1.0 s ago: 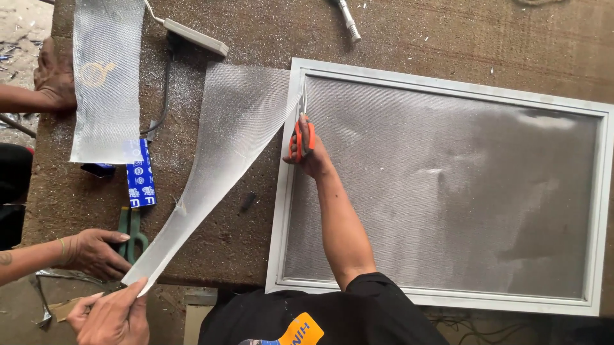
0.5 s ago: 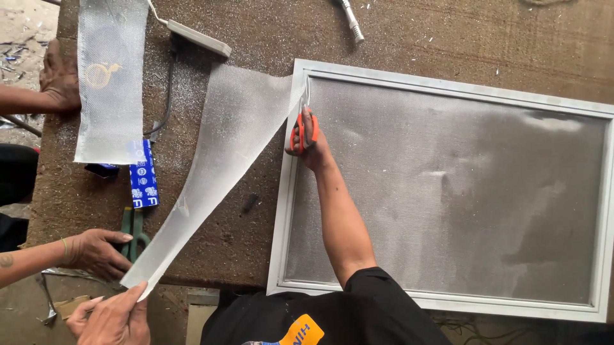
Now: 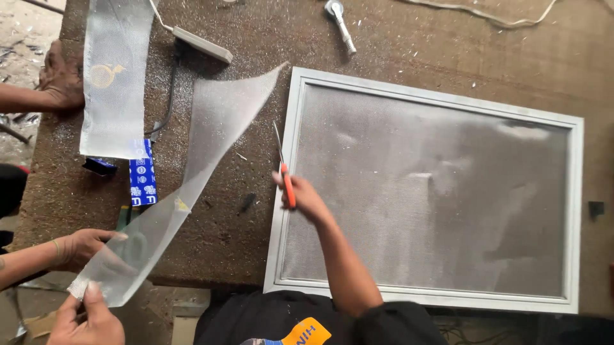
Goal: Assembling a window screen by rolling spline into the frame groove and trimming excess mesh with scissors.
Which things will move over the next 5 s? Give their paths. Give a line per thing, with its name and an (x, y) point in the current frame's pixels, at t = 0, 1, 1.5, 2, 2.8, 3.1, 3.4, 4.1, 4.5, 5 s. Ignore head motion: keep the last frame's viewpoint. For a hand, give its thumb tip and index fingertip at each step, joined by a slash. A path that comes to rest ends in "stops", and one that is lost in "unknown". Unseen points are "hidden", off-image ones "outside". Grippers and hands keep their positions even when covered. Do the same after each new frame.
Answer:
orange-handled scissors: (285, 172) (225, 222) stops
long tapered mesh offcut: (195, 172) (208, 128) stops
white-handled spline roller: (342, 27) (342, 27) (345, 21) (357, 56) (284, 309) (278, 316) (279, 311) (268, 306) (278, 253) (294, 183)
left hand: (89, 285)/(84, 284) (133, 172)/(105, 187) (279, 227)/(267, 215) (281, 226)/(271, 215) (279, 265)/(274, 237) (277, 285)/(272, 240) (280, 280)/(273, 238) stops
right hand: (273, 175)/(275, 189) (279, 213)/(287, 205) (347, 46)/(352, 42) (346, 84)/(350, 92) (290, 300)/(300, 288) (288, 307)/(294, 288) (289, 305)/(295, 285) (284, 306)/(289, 287) (293, 251)/(296, 238) (306, 186)/(310, 180)

